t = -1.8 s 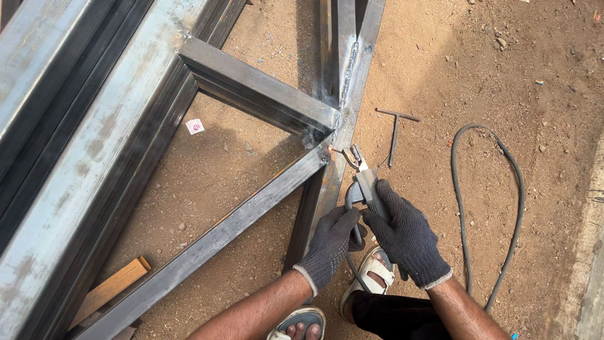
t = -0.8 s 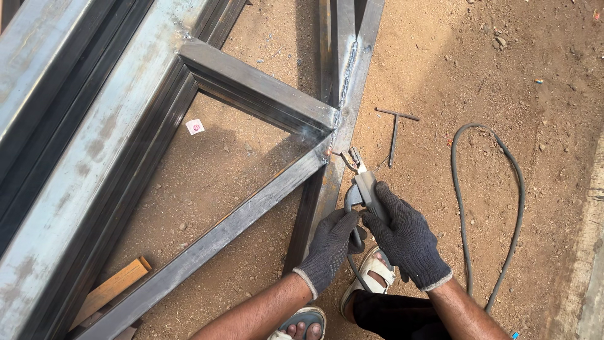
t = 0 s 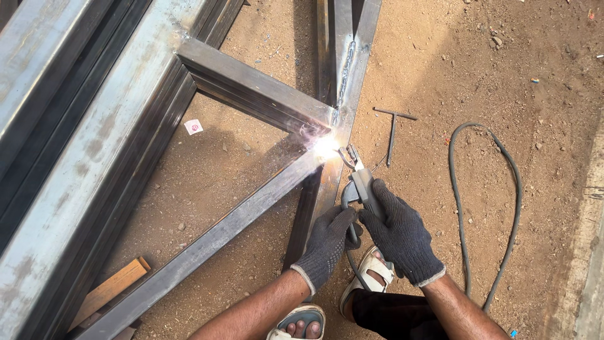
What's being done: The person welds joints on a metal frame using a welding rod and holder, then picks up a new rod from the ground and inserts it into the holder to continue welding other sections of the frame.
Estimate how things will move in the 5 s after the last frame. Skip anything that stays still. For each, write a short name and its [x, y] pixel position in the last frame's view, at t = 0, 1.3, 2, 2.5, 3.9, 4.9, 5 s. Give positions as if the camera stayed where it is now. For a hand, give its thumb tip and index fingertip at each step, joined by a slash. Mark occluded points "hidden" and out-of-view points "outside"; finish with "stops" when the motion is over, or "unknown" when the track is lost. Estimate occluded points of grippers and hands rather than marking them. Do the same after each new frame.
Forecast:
left hand: [351, 211]/[359, 216] [352, 211]/[359, 217] [352, 211]/[359, 217] [354, 209]/[360, 216] [352, 208]/[358, 214] [348, 199]/[355, 207] [349, 199]/[355, 208]

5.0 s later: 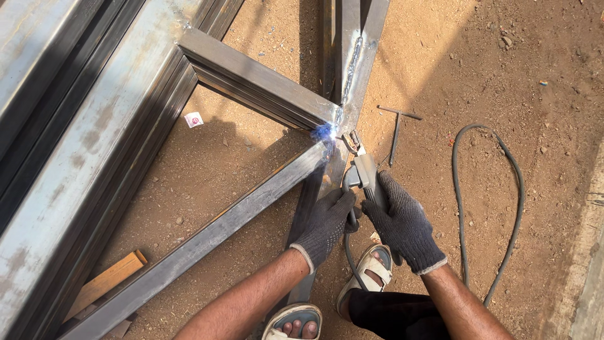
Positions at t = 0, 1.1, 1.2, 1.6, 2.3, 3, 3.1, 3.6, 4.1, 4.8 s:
grey welding electrode holder with rod: [367, 173] [368, 187] stops
left hand: [353, 195]/[359, 204] [363, 224]/[363, 207] [360, 219]/[359, 204] [362, 224]/[358, 207] [362, 223]/[357, 208] [364, 228]/[360, 206] [364, 228]/[362, 207] [363, 230]/[362, 208] [362, 225]/[362, 210] [366, 219]/[363, 208]
right hand: [364, 206]/[382, 177] [360, 226]/[383, 203] [361, 226]/[380, 209] stops

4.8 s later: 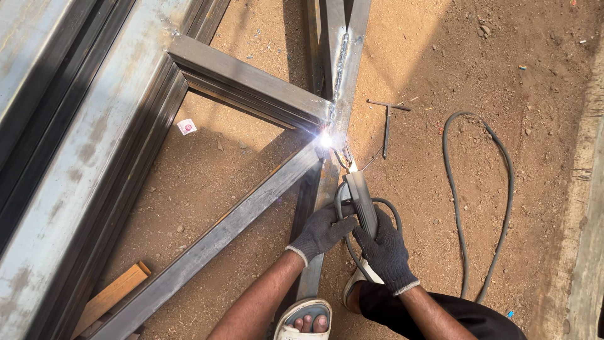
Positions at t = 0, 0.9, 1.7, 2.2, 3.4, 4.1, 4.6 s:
grey welding electrode holder with rod: [358, 190] [361, 188] [367, 181] [367, 177] [361, 179] stops
left hand: [358, 221]/[355, 210] [360, 223]/[360, 210] [359, 216]/[357, 217] [345, 214]/[347, 214] stops
right hand: [355, 229]/[371, 210] [358, 228]/[374, 208] [359, 222]/[378, 206] stops

